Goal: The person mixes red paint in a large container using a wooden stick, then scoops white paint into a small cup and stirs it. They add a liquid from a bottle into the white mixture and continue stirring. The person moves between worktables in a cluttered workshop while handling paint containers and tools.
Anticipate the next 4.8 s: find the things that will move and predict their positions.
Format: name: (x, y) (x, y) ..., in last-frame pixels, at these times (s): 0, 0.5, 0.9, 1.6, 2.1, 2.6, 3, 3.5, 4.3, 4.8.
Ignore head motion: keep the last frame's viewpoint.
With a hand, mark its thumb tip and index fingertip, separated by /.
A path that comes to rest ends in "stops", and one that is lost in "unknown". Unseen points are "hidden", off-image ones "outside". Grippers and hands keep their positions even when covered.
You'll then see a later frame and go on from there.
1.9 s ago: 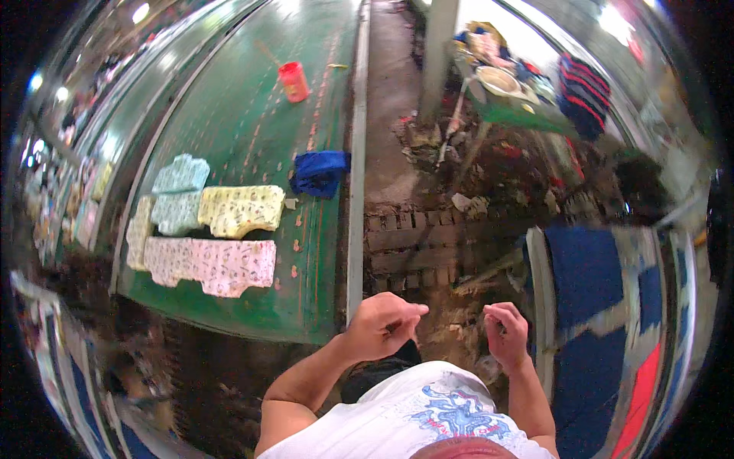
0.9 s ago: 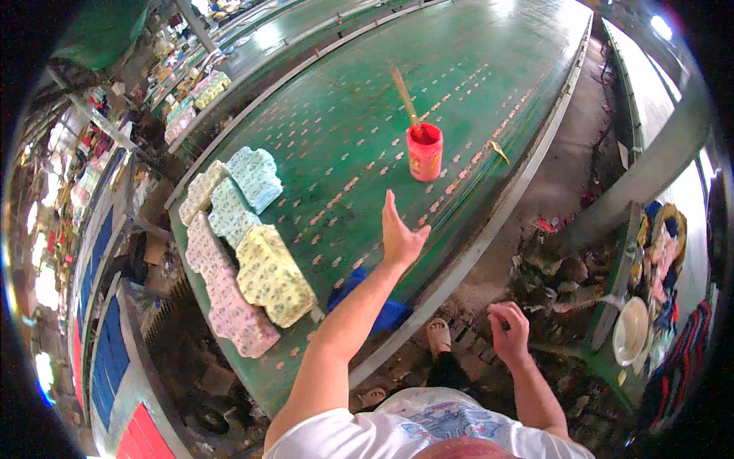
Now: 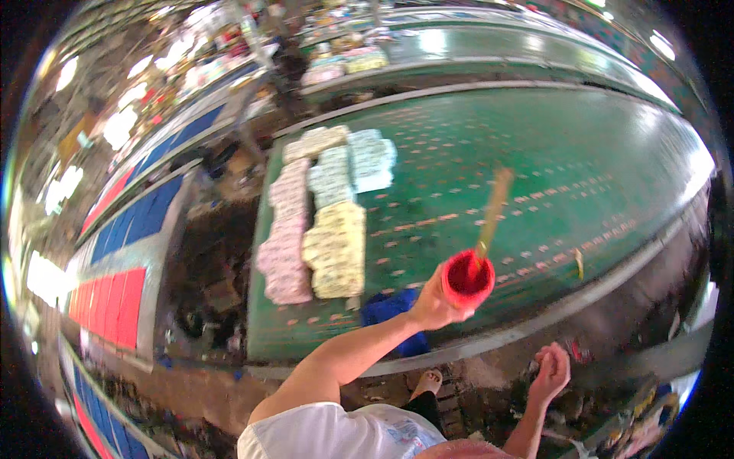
red paint jar: (467, 280) (195, 350) (148, 359) (153, 296) (161, 268) (190, 209) (206, 168) (228, 129) (268, 86) (269, 81)
wooden stirring stick: (491, 224) (149, 348) (103, 360) (141, 289) (166, 238) (198, 183) (231, 140) (262, 99) (245, 55) (269, 59)
left hand: (472, 312)/(468, 262) (229, 354)/(200, 325) (180, 361)/(153, 349) (179, 307)/(158, 292) (182, 280)/(168, 263) (209, 225)/(194, 206) (220, 184)/(208, 170) (238, 141)/(230, 131) (275, 98)/(271, 85) (274, 91)/(269, 84)
right hand: (549, 353)/(550, 348) (163, 345)/(162, 297) (101, 338)/(111, 350) (126, 274)/(131, 292) (110, 217)/(117, 231) (203, 151)/(206, 149) (231, 102)/(234, 98) (250, 64)/(256, 59) (250, 58)/(252, 66) (260, 39)/(257, 47)

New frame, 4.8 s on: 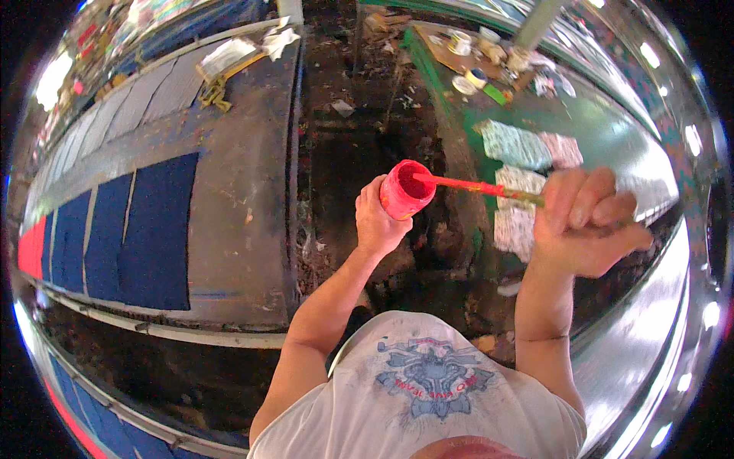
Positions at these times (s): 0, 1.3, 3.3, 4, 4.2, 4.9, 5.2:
red paint jar: (407, 189) (371, 38) outside hidden hidden hidden hidden
wooden stirring stick: (516, 195) (450, 2) outside outside outside outside (185, 2)
left hand: (406, 215)/(387, 176) (381, 55)/(358, 39) outside outside outside (252, 76)/(264, 73) (256, 73)/(258, 74)
right hand: (655, 239)/(601, 223) (514, 4)/outside outside outside outside outside outside

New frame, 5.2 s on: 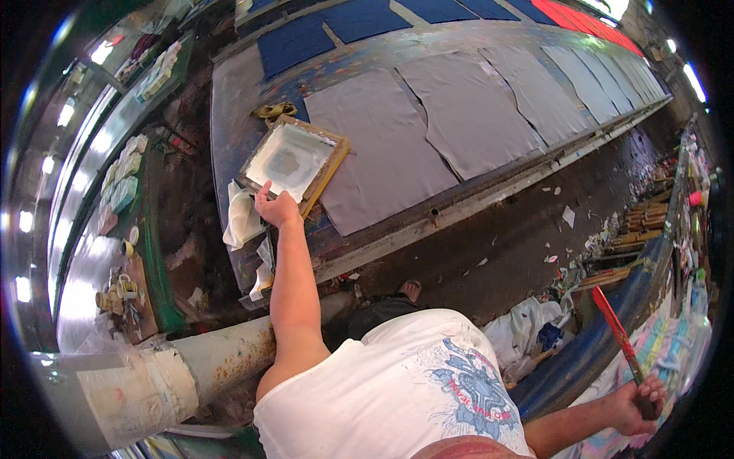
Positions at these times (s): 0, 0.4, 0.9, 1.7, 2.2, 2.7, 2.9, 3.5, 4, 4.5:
wooden stirring stick: (625, 344) (633, 288) (664, 264) (703, 182) (707, 183) (695, 157) (695, 150) (694, 139) hidden hidden
wooden screen printing frame: (294, 162) (298, 97) (565, 40) (648, 85) (682, 122) (675, 103) (672, 98) (667, 97) (676, 104) (693, 145)
left hand: (282, 191)/(269, 180) (278, 158)/(267, 142) (494, 69)/(499, 48) (620, 81)/(625, 71) (664, 113)/(667, 106) (657, 101)/(660, 94) (655, 96)/(657, 90) (653, 91)/(654, 85) (663, 97)/(664, 93) (683, 147)/(686, 147)

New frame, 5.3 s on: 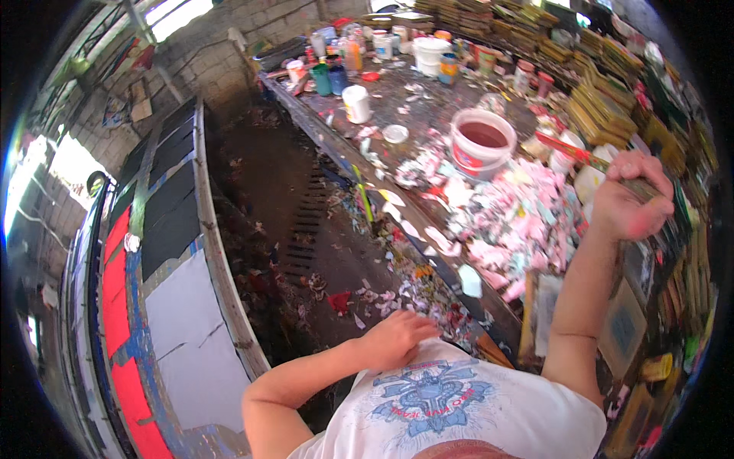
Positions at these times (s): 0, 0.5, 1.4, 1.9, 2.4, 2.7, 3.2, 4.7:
wooden stirring stick: (596, 162) (448, 52) (286, 23) (305, 18) (285, 16) (263, 22) (264, 26) (276, 58)
thin dark brown sponge: hidden hidden (282, 71) (305, 77) (288, 58) (257, 54) (255, 51) (282, 58)
left hand: (417, 351)/(436, 333) (300, 311)/(303, 304) (261, 119)/(261, 118) (313, 96)/(311, 95) (295, 72)/(296, 72) (262, 61)/(263, 59) (254, 53)/(255, 52) (289, 64)/(291, 65)
right hand: (672, 220)/(640, 161) (523, 59)/(484, 30) (292, 14)/(290, 8) (296, 16)/(304, 12) (277, 13)/(285, 10) (263, 16)/(262, 14) (267, 14)/(266, 16) (271, 60)/(273, 61)

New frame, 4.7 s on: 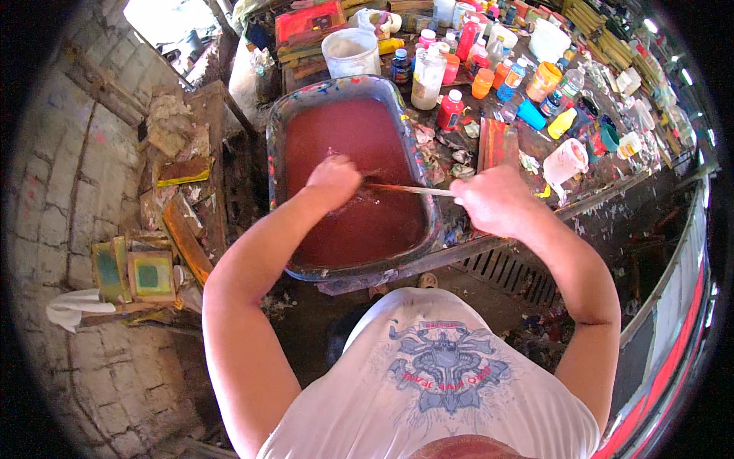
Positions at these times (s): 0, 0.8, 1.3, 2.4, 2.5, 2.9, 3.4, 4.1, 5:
wooden stirring stick: (424, 190) (425, 174) (415, 178) (448, 172) (450, 179) (412, 178) (416, 173) (472, 166) (519, 200)
thin dark brown sponge: (365, 184) (359, 160) (386, 180) hidden hidden (374, 168) (392, 179) (344, 170) hidden
left hand: (350, 184)/(348, 182) (352, 163)/(343, 156) (386, 181)/(389, 162) (337, 171)/(348, 160) (334, 166)/(340, 153) (371, 165)/(378, 158) (389, 194)/(398, 167) (336, 182)/(340, 165) (368, 146)/(352, 144)
right hand: (468, 201)/(470, 198) (455, 185)/(458, 180) (443, 184)/(445, 179) (500, 185)/(494, 178) (492, 190)/(491, 181) (441, 179)/(442, 176) (444, 170)/(439, 167) (536, 200)/(530, 186) (547, 260)/(550, 250)

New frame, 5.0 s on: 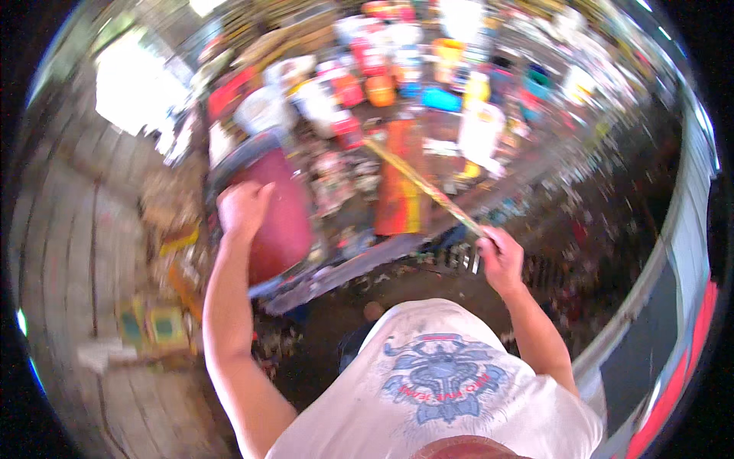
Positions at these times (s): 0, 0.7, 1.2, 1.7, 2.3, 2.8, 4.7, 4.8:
wooden stirring stick: (427, 189) (604, 211) (634, 228) (649, 209) (668, 160) (667, 146) (603, 64) (603, 62)
left hand: (270, 188)/(260, 190) (531, 137)/(533, 137) (601, 110)/(603, 132) (622, 108)/(624, 114) (618, 95)/(620, 88) (611, 75)/(603, 61) (603, 69)/(594, 63) (602, 69)/(594, 63)
right hand: (483, 241)/(481, 229) (598, 276)/(601, 267) (623, 275)/(626, 270) (641, 244)/(643, 240) (668, 190)/(668, 187) (671, 168)/(671, 167) (613, 82)/(610, 82) (613, 81)/(610, 80)

